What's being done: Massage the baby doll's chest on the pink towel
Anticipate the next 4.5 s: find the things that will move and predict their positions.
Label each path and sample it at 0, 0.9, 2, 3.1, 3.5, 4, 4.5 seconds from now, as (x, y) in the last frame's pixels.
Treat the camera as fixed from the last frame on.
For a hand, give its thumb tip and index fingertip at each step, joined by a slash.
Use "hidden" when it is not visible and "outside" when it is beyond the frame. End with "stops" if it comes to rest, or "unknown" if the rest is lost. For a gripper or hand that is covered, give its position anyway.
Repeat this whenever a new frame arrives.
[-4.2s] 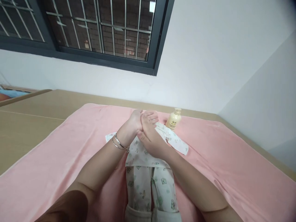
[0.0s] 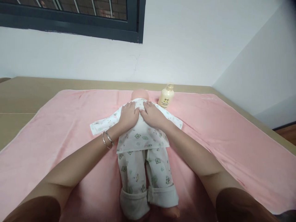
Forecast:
left hand: (138, 109)/(137, 104) (135, 106)/(139, 103) (138, 111)/(136, 104) (139, 113)/(138, 105) (136, 106)/(136, 101) (127, 95)/(131, 95) (129, 96)/(133, 96)
right hand: (141, 110)/(143, 103) (136, 118)/(137, 106) (142, 108)/(144, 101) (142, 106)/(141, 102) (141, 108)/(141, 100) (136, 111)/(137, 101) (135, 112)/(136, 100)

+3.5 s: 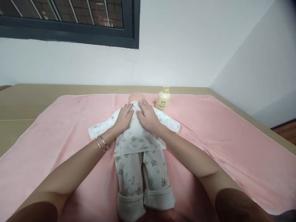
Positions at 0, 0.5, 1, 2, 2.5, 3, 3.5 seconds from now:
left hand: (132, 109)/(133, 104) (123, 99)/(127, 99) (125, 100)/(129, 100) (148, 76)/(154, 81) (149, 82)/(156, 88) (121, 82)/(129, 77) (108, 75)/(119, 69)
right hand: (137, 111)/(137, 103) (133, 114)/(134, 105) (132, 115)/(133, 104) (162, 88)/(165, 78) (160, 89)/(163, 84) (162, 88)/(163, 86) (158, 87)/(161, 79)

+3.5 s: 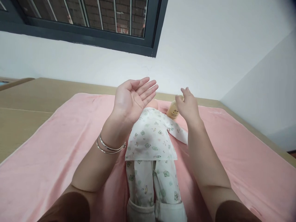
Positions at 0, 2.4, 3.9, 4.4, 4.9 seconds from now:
left hand: (141, 82)/(147, 77) (189, 111)/(189, 92) (205, 118)/(207, 92) (226, 137)/(247, 110) (143, 82)/(156, 76)
right hand: (177, 96)/(180, 89) (194, 102)/(176, 83) unknown

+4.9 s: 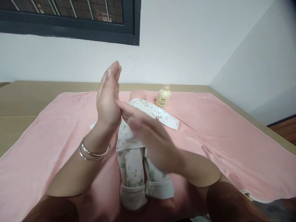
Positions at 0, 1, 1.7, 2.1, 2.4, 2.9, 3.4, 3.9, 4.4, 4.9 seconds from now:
left hand: (108, 71)/(123, 64) (130, 108)/(134, 104) (131, 108)/(136, 104) (131, 107)/(137, 104) (135, 108)/(137, 104) (135, 109)/(134, 106) (136, 110)/(134, 106) (134, 107)/(134, 107) (136, 109)/(136, 108) (136, 109)/(135, 105)
right hand: (130, 110)/(114, 94) (134, 113)/(131, 105) (136, 109)/(138, 102) (135, 112)/(134, 102) (141, 105)/(141, 102) (139, 106)/(142, 105) stops

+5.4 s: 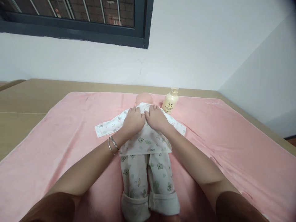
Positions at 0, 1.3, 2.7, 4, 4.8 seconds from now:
left hand: (142, 116)/(143, 117) (141, 113)/(140, 108) (139, 111)/(139, 107) (141, 117)/(140, 112) (139, 111)/(140, 108)
right hand: (146, 112)/(151, 107) (145, 114)/(147, 108) (145, 112)/(150, 107) (148, 110)/(149, 106) (145, 115)/(145, 111)

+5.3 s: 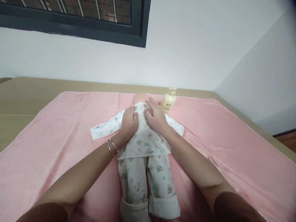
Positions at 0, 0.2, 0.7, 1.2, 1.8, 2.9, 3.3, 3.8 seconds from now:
left hand: (136, 113)/(138, 108) (135, 113)/(138, 108) (135, 113)/(138, 108) (135, 113)/(138, 108) (136, 113)/(138, 108) (159, 78)/(163, 80) (160, 83)/(165, 84) (150, 92)/(154, 89)

